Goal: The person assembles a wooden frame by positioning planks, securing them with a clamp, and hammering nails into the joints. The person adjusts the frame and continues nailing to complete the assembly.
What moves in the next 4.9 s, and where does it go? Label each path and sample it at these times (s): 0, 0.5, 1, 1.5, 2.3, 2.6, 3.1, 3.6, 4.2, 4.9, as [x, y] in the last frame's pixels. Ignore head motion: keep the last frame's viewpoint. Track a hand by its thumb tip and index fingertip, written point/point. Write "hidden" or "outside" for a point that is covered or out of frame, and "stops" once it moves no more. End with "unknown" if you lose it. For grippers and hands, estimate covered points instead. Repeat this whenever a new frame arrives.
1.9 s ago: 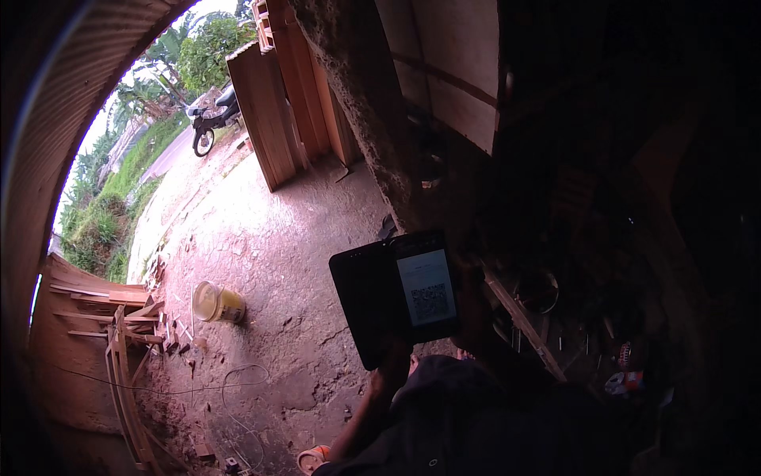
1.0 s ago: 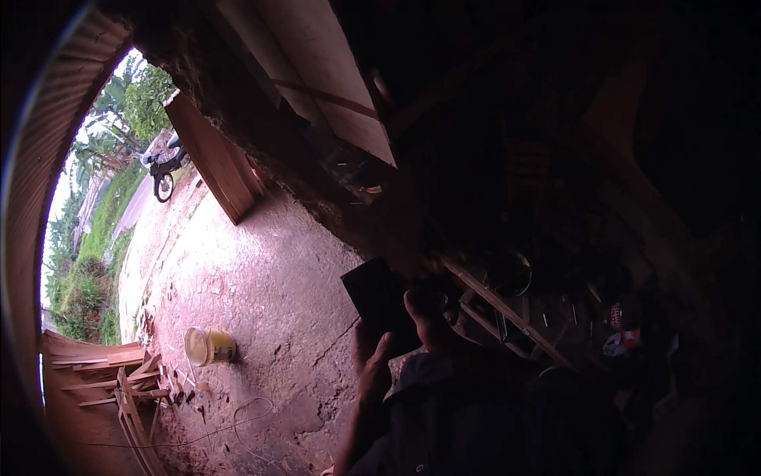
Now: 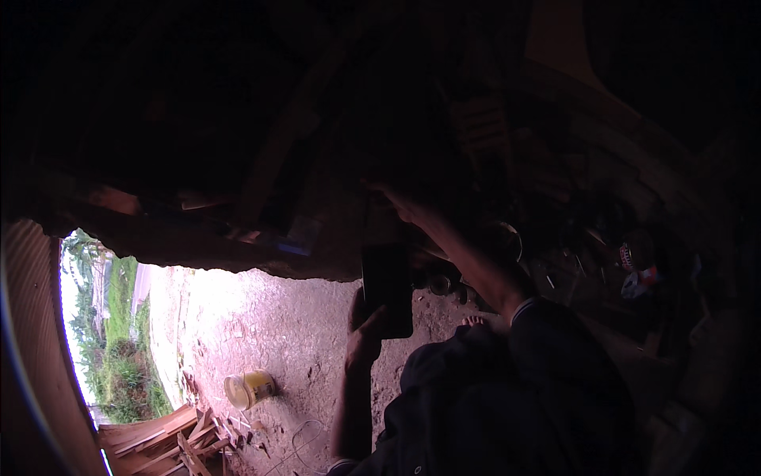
phone in black flip case: [388, 292] [366, 245] [373, 219] hidden hidden hidden hidden hidden hidden hidden
left hand: [385, 307]/[378, 285] [358, 265]/[351, 239] [373, 235]/[361, 212] [392, 220]/[379, 206] [385, 418]/[387, 415] [352, 441]/[369, 432] [338, 452]/[343, 449] [299, 459]/[300, 456] outside outside
right hand: [362, 181]/[364, 181] [356, 113]/[348, 109] [344, 119]/[334, 114] [361, 163]/[356, 155] [317, 333]/[307, 327] [326, 371]/[320, 368] [329, 354]/[328, 349] [235, 380]/[236, 375] [245, 403]/[249, 398] [222, 453]/[225, 451]

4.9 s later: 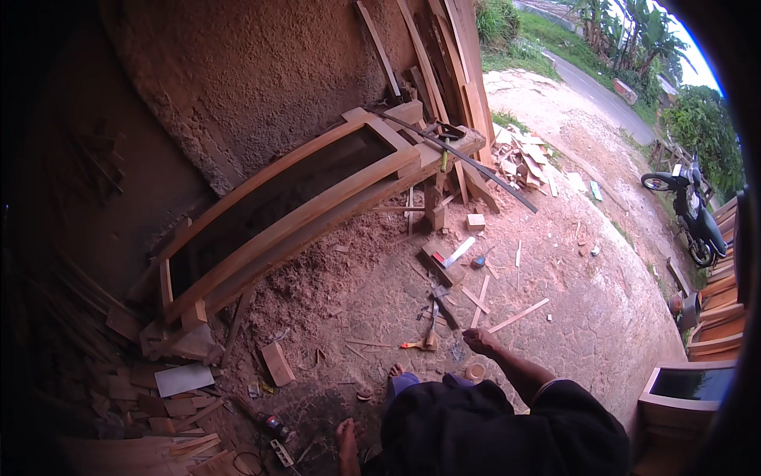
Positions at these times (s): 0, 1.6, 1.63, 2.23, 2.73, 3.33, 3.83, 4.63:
long metal bar clamp: [449, 149] [419, 137] [419, 136] [410, 116] [402, 123] [392, 157] [387, 172] [355, 174]
left hand: [348, 421]/[351, 420] [387, 189]/[403, 195] [387, 189]/[403, 195] [406, 186]/[422, 196] [415, 136]/[424, 144] [408, 166]/[416, 171] [398, 179]/[408, 189] [367, 179]/[378, 189]
right hand: [464, 337]/[464, 333] [466, 173]/[474, 182] [467, 171]/[474, 180] [458, 149]/[468, 157] [449, 166]/[455, 177] [450, 224]/[459, 232] [441, 232]/[447, 244] [451, 170]/[453, 168]

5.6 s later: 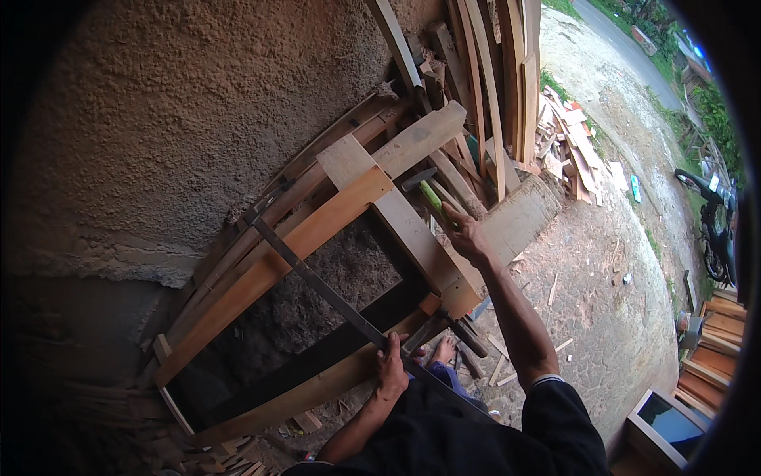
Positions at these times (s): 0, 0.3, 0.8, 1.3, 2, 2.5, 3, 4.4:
long metal bar clamp: [373, 334] [374, 334] [375, 334] [376, 333] [376, 334] [378, 335] [377, 331] [422, 331]
green-handled hammer: [434, 200] [464, 182] [440, 207] [447, 203] [492, 279] [500, 269] [507, 238] [501, 250]
left hand: [391, 333]/[407, 337] [392, 332]/[408, 335] [392, 331]/[408, 333] [392, 329]/[408, 332] [390, 328]/[406, 331] [390, 328]/[404, 331] [391, 326]/[406, 329] [444, 335]/[451, 336]
right hand: [449, 222]/[449, 201] [454, 214]/[457, 196] [451, 232]/[448, 209] [456, 226]/[454, 206] [503, 304]/[501, 283] [499, 292]/[503, 274] [494, 255]/[511, 241] [457, 394]/[469, 390]

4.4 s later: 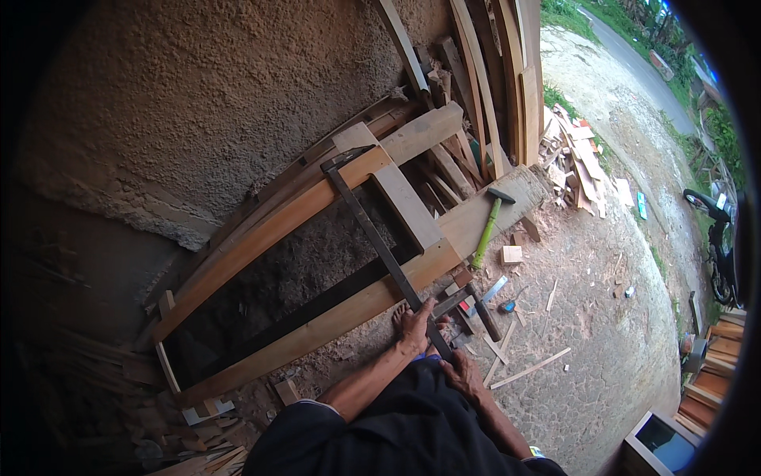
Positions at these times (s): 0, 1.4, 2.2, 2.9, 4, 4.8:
left hand: [430, 299]/[437, 304] [402, 294]/[419, 310] [405, 297]/[414, 301] [409, 295]/[418, 301] [407, 296]/[415, 302] [403, 290]/[398, 320]
right hand: [440, 363]/[453, 363] [484, 339]/[470, 341] [463, 348]/[456, 342] [438, 365]/[437, 370] [477, 327]/[480, 326] [469, 320]/[478, 301]

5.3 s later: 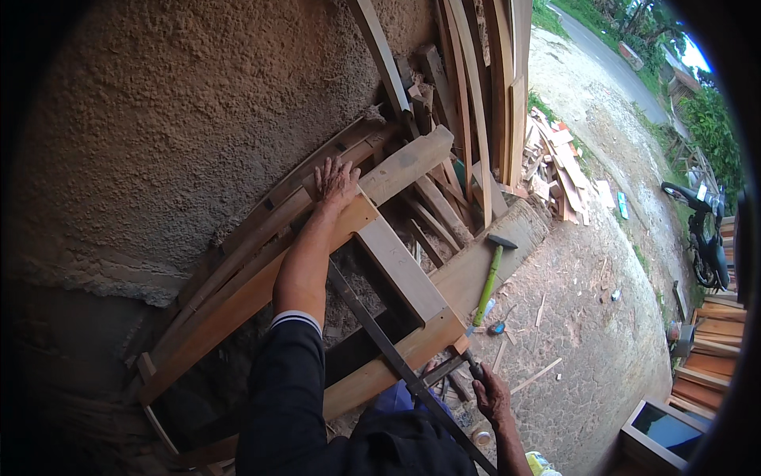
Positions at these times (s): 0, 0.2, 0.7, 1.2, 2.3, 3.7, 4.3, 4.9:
left hand: [356, 169]/[347, 158] [359, 174]/[352, 166] [354, 175]/[342, 168] [359, 178]/[345, 172] [363, 183]/[350, 177] stops
right hand: [476, 383]/[483, 365] [474, 386]/[483, 366] [461, 381]/[475, 365] [460, 376]/[473, 366] [457, 378]/[470, 361] [459, 377]/[470, 370] stops

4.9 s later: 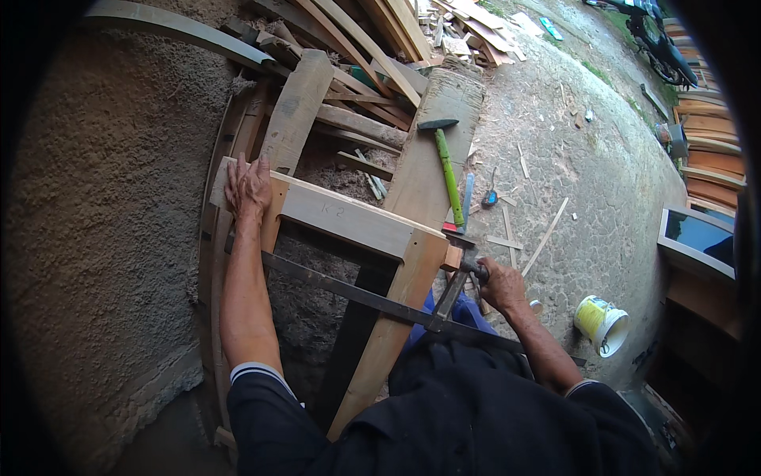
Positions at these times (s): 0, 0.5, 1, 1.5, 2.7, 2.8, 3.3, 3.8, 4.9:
long metal bar clamp: [405, 313] [405, 312] [403, 309] [404, 310] [400, 321] [403, 317] [401, 311] [427, 317] [427, 317]
left hand: [265, 158]/[255, 159] [265, 157]/[255, 157] [267, 157]/[257, 159] [266, 158]/[257, 158] [246, 164]/[245, 162] [242, 161]/[235, 157] [272, 187]/[243, 175] [280, 188]/[245, 183] [246, 191]/[241, 204]
right hand: [479, 279]/[483, 268] [479, 282]/[483, 264] [481, 284]/[483, 277] [484, 296]/[488, 293] [466, 293]/[467, 271] [473, 289]/[476, 266] [473, 287]/[478, 264] [478, 368]/[481, 354] [457, 366]/[453, 360]

